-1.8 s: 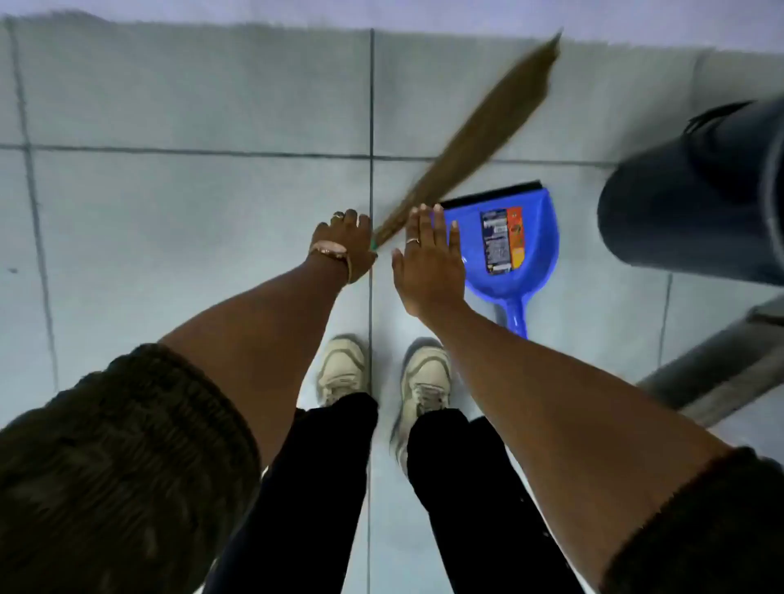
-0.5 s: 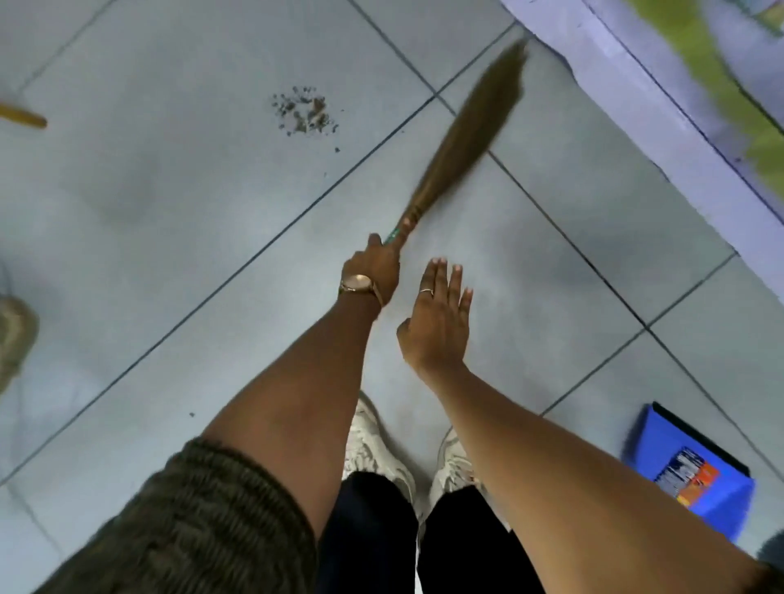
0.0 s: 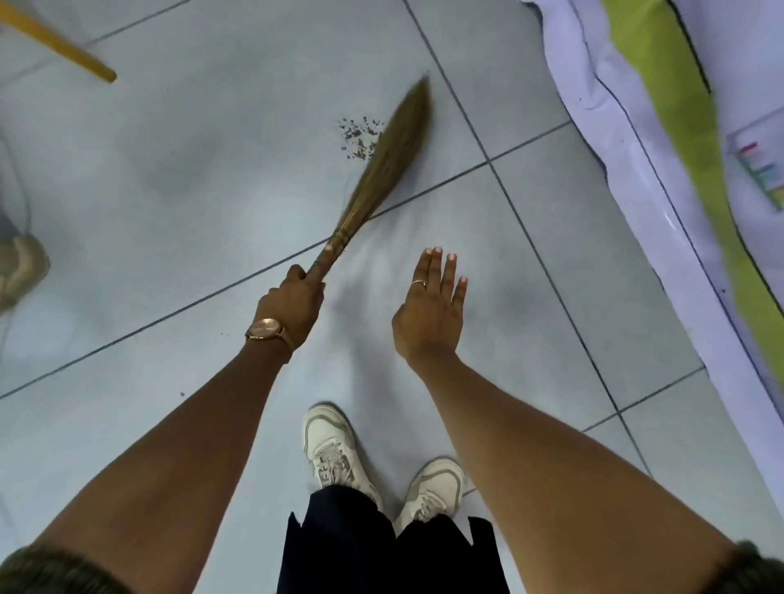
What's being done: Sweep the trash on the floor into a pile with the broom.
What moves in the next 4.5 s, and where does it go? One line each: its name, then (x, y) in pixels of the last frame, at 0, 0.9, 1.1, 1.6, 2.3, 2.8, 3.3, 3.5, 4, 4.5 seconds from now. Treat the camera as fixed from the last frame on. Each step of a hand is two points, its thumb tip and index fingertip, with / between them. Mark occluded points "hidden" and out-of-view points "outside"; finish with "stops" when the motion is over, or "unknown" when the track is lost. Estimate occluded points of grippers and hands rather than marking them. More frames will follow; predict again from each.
grass broom with green handle: (370, 190) (335, 178) (289, 111) (242, 168) (311, 151) (278, 262) (347, 171) (353, 136) (315, 225) (376, 274)
pile of brown crumbs of trash: (361, 137) (349, 128) (349, 114) (350, 125) (354, 92) (341, 105) (361, 85) (370, 77) (395, 55) (395, 55)
left hand: (321, 283)/(327, 243) (287, 250)/(291, 218) (249, 214)/(245, 217) (238, 230)/(229, 217) (273, 219)/(272, 189) (268, 355)/(257, 326) (350, 249)/(339, 231) (351, 222)/(335, 192) (290, 356)/(269, 292) (380, 355)/(357, 325)
right hand: (412, 299)/(435, 247) (354, 335)/(377, 296) (343, 310)/(368, 265) (350, 287)/(375, 244) (376, 299)/(400, 247) (342, 286)/(371, 231) (377, 267)/(398, 192) (383, 254)/(410, 180) (426, 303)/(456, 239) (419, 283)/(449, 217)

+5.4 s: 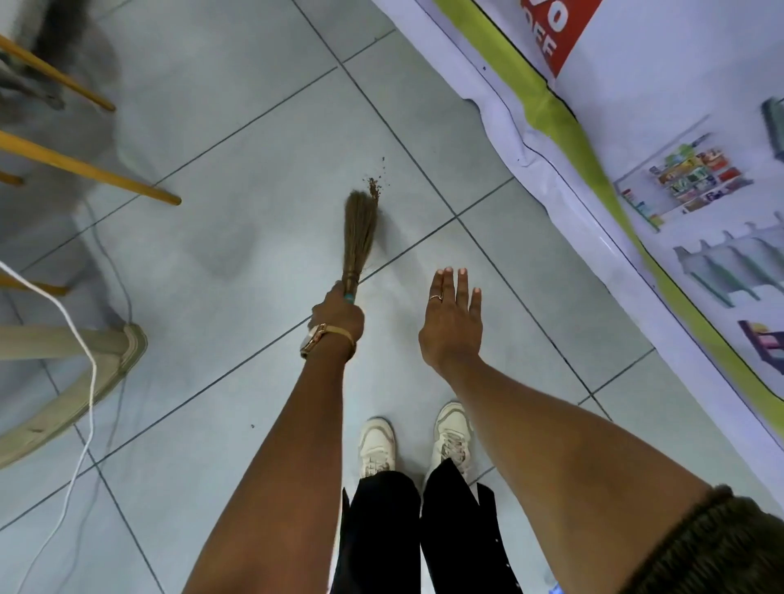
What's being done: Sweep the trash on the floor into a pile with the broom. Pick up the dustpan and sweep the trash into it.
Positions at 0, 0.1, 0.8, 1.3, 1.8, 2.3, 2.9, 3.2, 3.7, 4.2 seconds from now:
grass broom with green handle: (355, 251) (357, 254) (596, 452) (612, 516) (589, 477) (394, 247) (331, 169) (334, 189) (332, 245) (331, 194)
blue plastic dustpan: (609, 490) (609, 490) (609, 490) (599, 504) (607, 494) (431, 326) (387, 278) (391, 262) (400, 247) (418, 247)
pile of brown crumbs of trash: (374, 190) (374, 191) (374, 197) (374, 197) (374, 197) (374, 197) (374, 197) (374, 197) (370, 223) (400, 249)
left hand: (350, 307)/(342, 285) (350, 313)/(334, 293) (536, 496)/(501, 488) (558, 517)/(544, 499) (526, 475)/(515, 464) (351, 298)/(341, 273) (298, 207)/(306, 184) (283, 226)/(301, 200) (255, 269)/(286, 242) (280, 250)/(294, 211)
right hand: (436, 316)/(446, 267) (434, 328)/(449, 278) (562, 568)/(580, 552) (566, 557)/(599, 592) (602, 544)/(619, 556) (433, 357)/(450, 365) (378, 298)/(393, 296) (383, 278)/(396, 283) (395, 267)/(408, 264) (418, 273)/(429, 270)

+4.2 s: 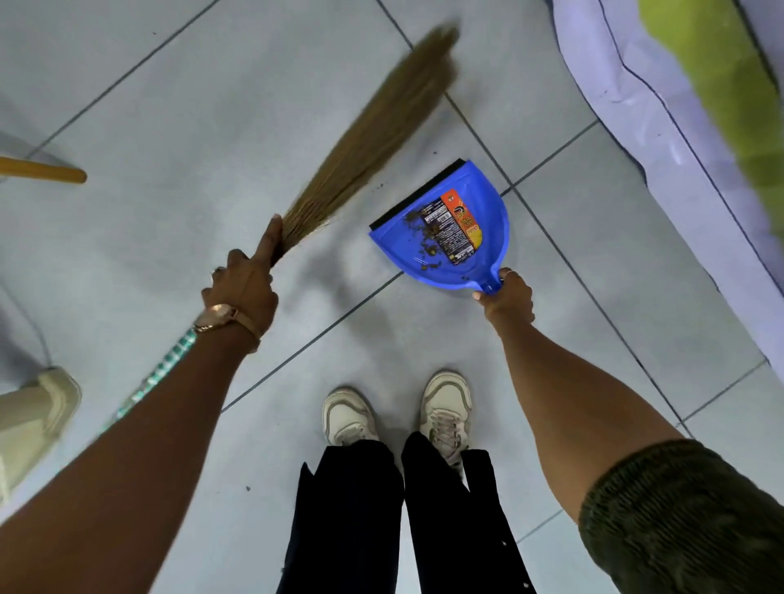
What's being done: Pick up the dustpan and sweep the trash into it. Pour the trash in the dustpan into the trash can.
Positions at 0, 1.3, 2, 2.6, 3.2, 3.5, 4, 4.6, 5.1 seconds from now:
grass broom with green handle: (337, 178) (335, 192) (394, 243) hidden hidden hidden hidden outside outside
blue plastic dustpan: (450, 229) (475, 233) (489, 237) hidden hidden hidden outside outside outside
pile of brown crumbs of trash: (428, 235) (452, 243) (450, 250) outside outside outside hidden hidden hidden
left hand: (258, 282)/(275, 214) (307, 282)/(301, 239) (292, 386)/(307, 291) unknown
right hand: (476, 295)/(490, 287) (511, 289)/(534, 265) (510, 318)/(528, 302) unknown

